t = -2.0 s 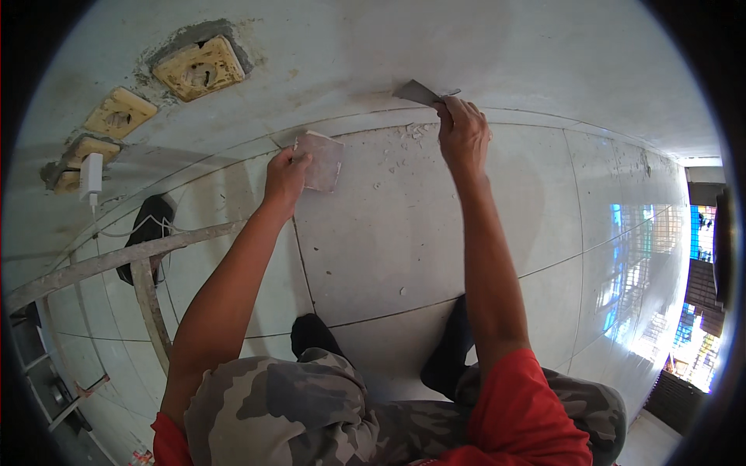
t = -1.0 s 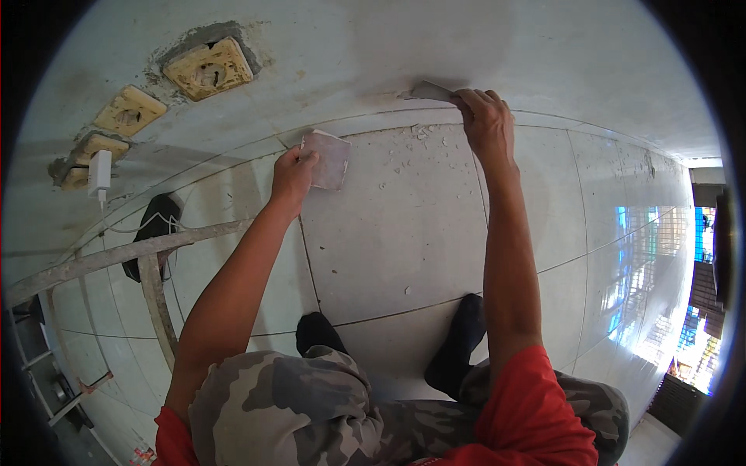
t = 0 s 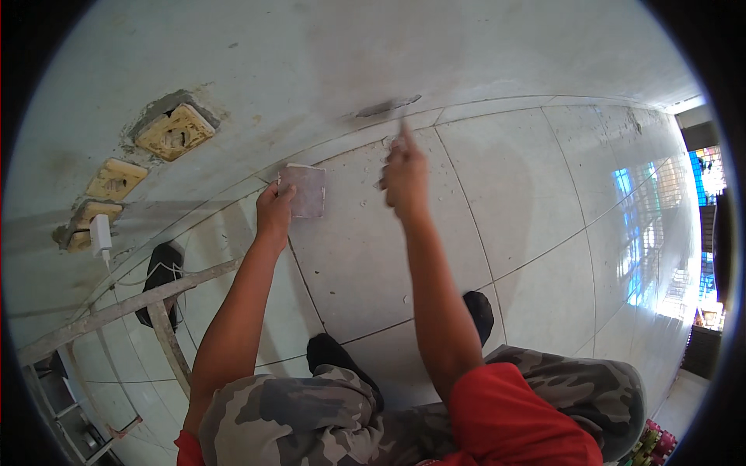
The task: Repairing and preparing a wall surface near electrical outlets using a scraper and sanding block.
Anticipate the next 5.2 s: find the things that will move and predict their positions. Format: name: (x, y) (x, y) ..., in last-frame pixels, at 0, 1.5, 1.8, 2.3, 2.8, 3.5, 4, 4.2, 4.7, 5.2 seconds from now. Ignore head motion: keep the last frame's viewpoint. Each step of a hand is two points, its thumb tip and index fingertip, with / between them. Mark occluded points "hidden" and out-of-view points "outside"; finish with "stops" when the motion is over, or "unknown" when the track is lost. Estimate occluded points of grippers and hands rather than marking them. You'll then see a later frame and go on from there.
metal putty scraper: (403, 128) (328, 118) (296, 152) (316, 132) (288, 134) (288, 140) (319, 117) (256, 141) (266, 128) (212, 152)
folded sandpaper piece: (304, 191) (293, 190) (302, 191) (294, 182) (289, 187) (293, 189) (286, 188) (288, 185) (275, 189) (275, 190)
left hand: (295, 186)/(299, 184) (286, 188)/(289, 186) (291, 188)/(294, 188) (276, 176)/(286, 179) (272, 184)/(280, 184) (275, 184)/(283, 187) (267, 187)/(276, 192) (269, 181)/(278, 187) (259, 184)/(266, 183) (255, 185)/(263, 186)
right hand: (394, 145)/(400, 124) (311, 160)/(320, 135) (310, 182)/(305, 167) (337, 141)/(351, 144) (309, 138)/(324, 137) (315, 141)/(330, 141) (326, 126)/(335, 129) (290, 139)/(303, 140) (285, 136)/(301, 137) (230, 155)/(250, 149)

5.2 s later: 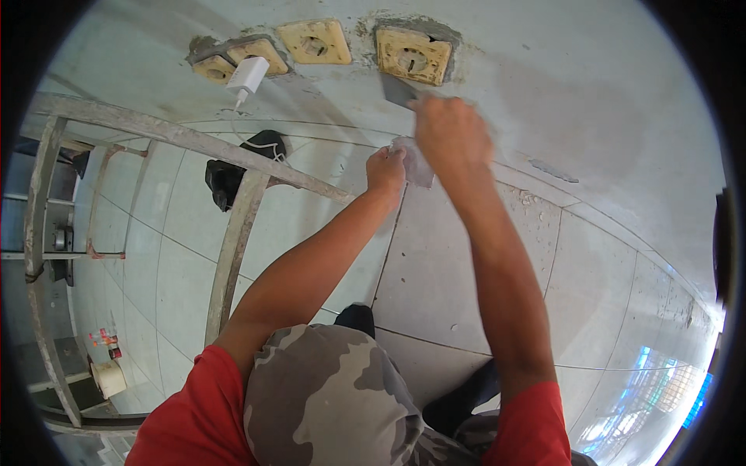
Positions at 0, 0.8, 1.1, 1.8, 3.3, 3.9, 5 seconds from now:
metal putty scraper: (402, 94) (391, 96) (397, 91) (381, 77) (404, 37) (393, 35) (396, 41)
folded sandpaper piece: (414, 163) (399, 156) (402, 150) (399, 156) hidden (417, 98) (422, 118)
left hand: (400, 147)/(406, 152) (394, 144)/(399, 146) (388, 138)/(392, 142) (392, 145)/(399, 146) (402, 87)/(381, 47) (435, 96)/(373, 50) (424, 100)/(372, 54)
right hand: (418, 109)/(433, 118) (401, 110)/(412, 115) (402, 109)/(416, 115) (399, 107)/(415, 117) (422, 65)/(437, 58) (414, 63)/(432, 66) (419, 68)/(435, 66)

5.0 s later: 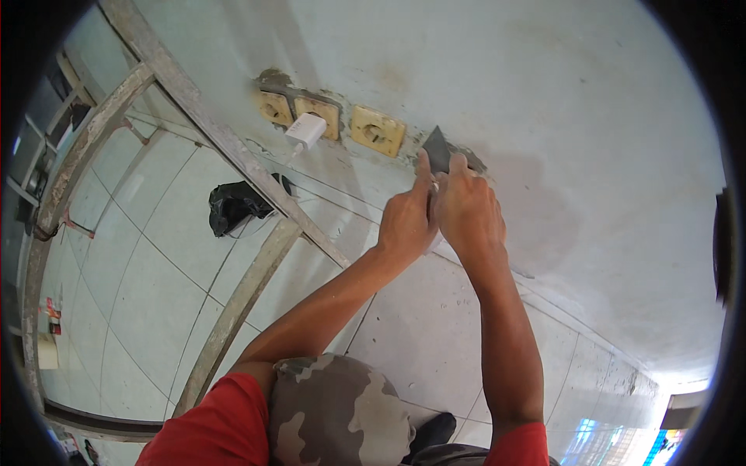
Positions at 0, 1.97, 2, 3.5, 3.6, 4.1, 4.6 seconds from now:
metal putty scraper: (437, 151) (454, 213) (457, 210) (437, 157) (444, 155) (446, 147) (443, 143)
folded sandpaper piece: (434, 216) (360, 221) (362, 220) (411, 188) stops
left hand: (439, 201)/(412, 153) (369, 212)/(373, 215) (375, 209)/(379, 214) (407, 150)/(408, 173) (410, 151)/(410, 175) (419, 150)/(411, 178) (417, 148)/(410, 175)
right hand: (447, 180)/(458, 180) (466, 238)/(469, 234) (468, 236)/(471, 232) (446, 183)/(451, 177) (452, 181)/(460, 180) (450, 173)/(459, 174) (456, 173)/(463, 169)

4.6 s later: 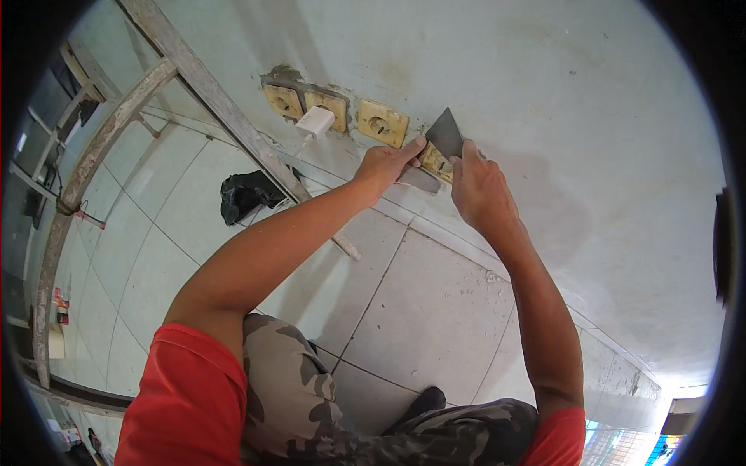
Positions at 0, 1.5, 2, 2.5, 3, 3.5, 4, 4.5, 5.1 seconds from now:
metal putty scraper: (446, 136) (444, 128) (435, 131) (450, 129) (431, 126) (448, 134) (420, 132) (445, 155) (433, 150)
folded sandpaper piece: (418, 179) (424, 176) (416, 180) (424, 180) (418, 179) (427, 183) (408, 186) (408, 202) (412, 200)
left hand: (422, 142)/(416, 168) (425, 136)/(418, 164) (419, 136)/(414, 166) (427, 139)/(416, 167) (417, 139)/(415, 163) (429, 147)/(420, 169) (420, 153)/(410, 172) (419, 169)/(413, 182) (427, 165)/(421, 184)
right hand: (458, 165)/(465, 162) (463, 154)/(467, 151) (459, 161)/(462, 159) (465, 163)/(467, 158) (454, 158)/(457, 153) (459, 164)/(462, 158) (433, 160)/(442, 157) (461, 182)/(469, 178) (445, 184)/(449, 178)

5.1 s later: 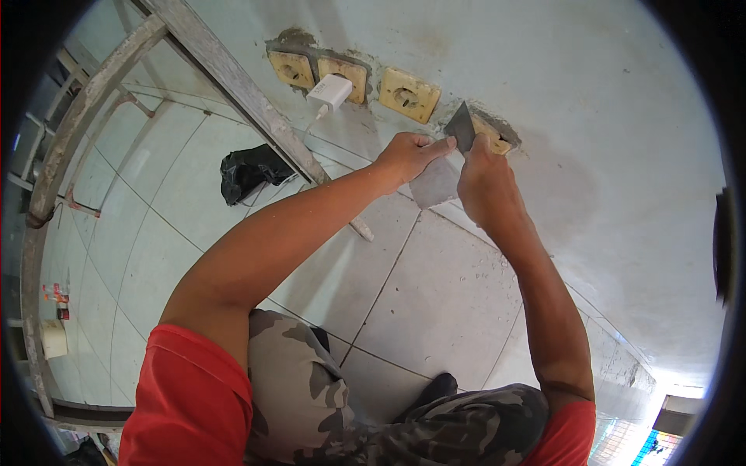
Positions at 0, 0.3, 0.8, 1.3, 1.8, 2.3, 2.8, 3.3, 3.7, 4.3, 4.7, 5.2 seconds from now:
metal putty scraper: (462, 129) (449, 126) (458, 127) (468, 136) (457, 126) (475, 135) (454, 147) (582, 177) (593, 205) (596, 200) (584, 203) (581, 197)
folded sandpaper piece: (434, 181) (426, 178) (429, 177) (441, 181) (431, 178) (427, 187) (428, 193) (451, 65) (450, 123) (439, 103) (404, 183) (446, 200)
left hand: (452, 144)/(443, 163) (448, 137)/(443, 159) (449, 134)/(445, 158) (454, 138)/(452, 160) (453, 135)/(448, 157) (447, 143)/(442, 164) (438, 170)/(433, 175) (436, 69)/(427, 57) (435, 147)/(455, 114) (433, 143)/(444, 100) (402, 213)/(413, 173) (426, 222)/(444, 190)
right hand: (474, 166)/(478, 160) (469, 157)/(471, 151) (475, 159)/(477, 153) (476, 161)/(482, 160) (473, 158)/(478, 152) (483, 161)/(487, 160) (472, 173)/(477, 167) (579, 212)/(584, 198) (591, 237)/(597, 217) (592, 237)/(597, 217) (587, 238)/(591, 219) (582, 231)/(587, 210)

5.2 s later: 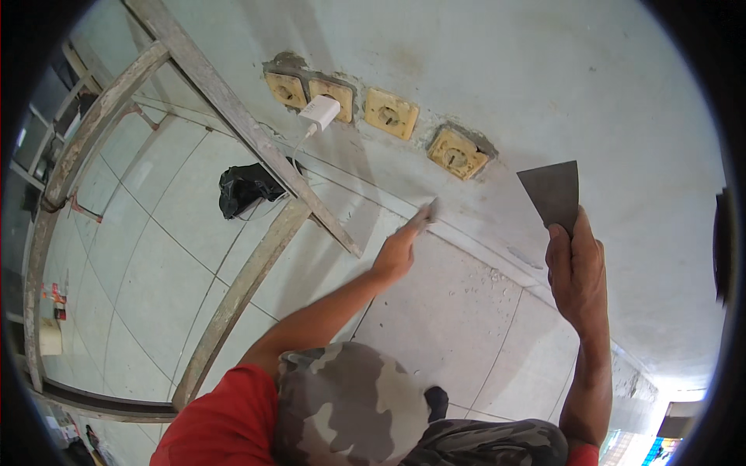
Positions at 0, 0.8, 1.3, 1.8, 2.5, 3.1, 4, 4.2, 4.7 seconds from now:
metal putty scraper: (555, 198) (495, 211) (383, 112) (360, 98) (366, 107) (367, 111) (333, 71) (344, 63) (309, 65)
folded sandpaper piece: (429, 213) (373, 165) (372, 168) (364, 168) (354, 157) (356, 160) (359, 165) (370, 169) (381, 172)
left hand: (410, 235)/(426, 204) (384, 194)/(378, 169) (377, 190)/(374, 170) (370, 188)/(369, 172) (361, 179)/(359, 163) (362, 180)/(361, 162) (365, 186)/(368, 177) (375, 190)/(378, 185) (380, 193)/(383, 181)
right hand: (558, 232)/(563, 211) (504, 236)/(503, 229) (400, 140)/(390, 121) (377, 120)/(366, 116) (385, 126)/(378, 128) (387, 131)/(382, 142) (350, 92)/(356, 89) (356, 83)/(360, 77) (324, 81)/(333, 72)

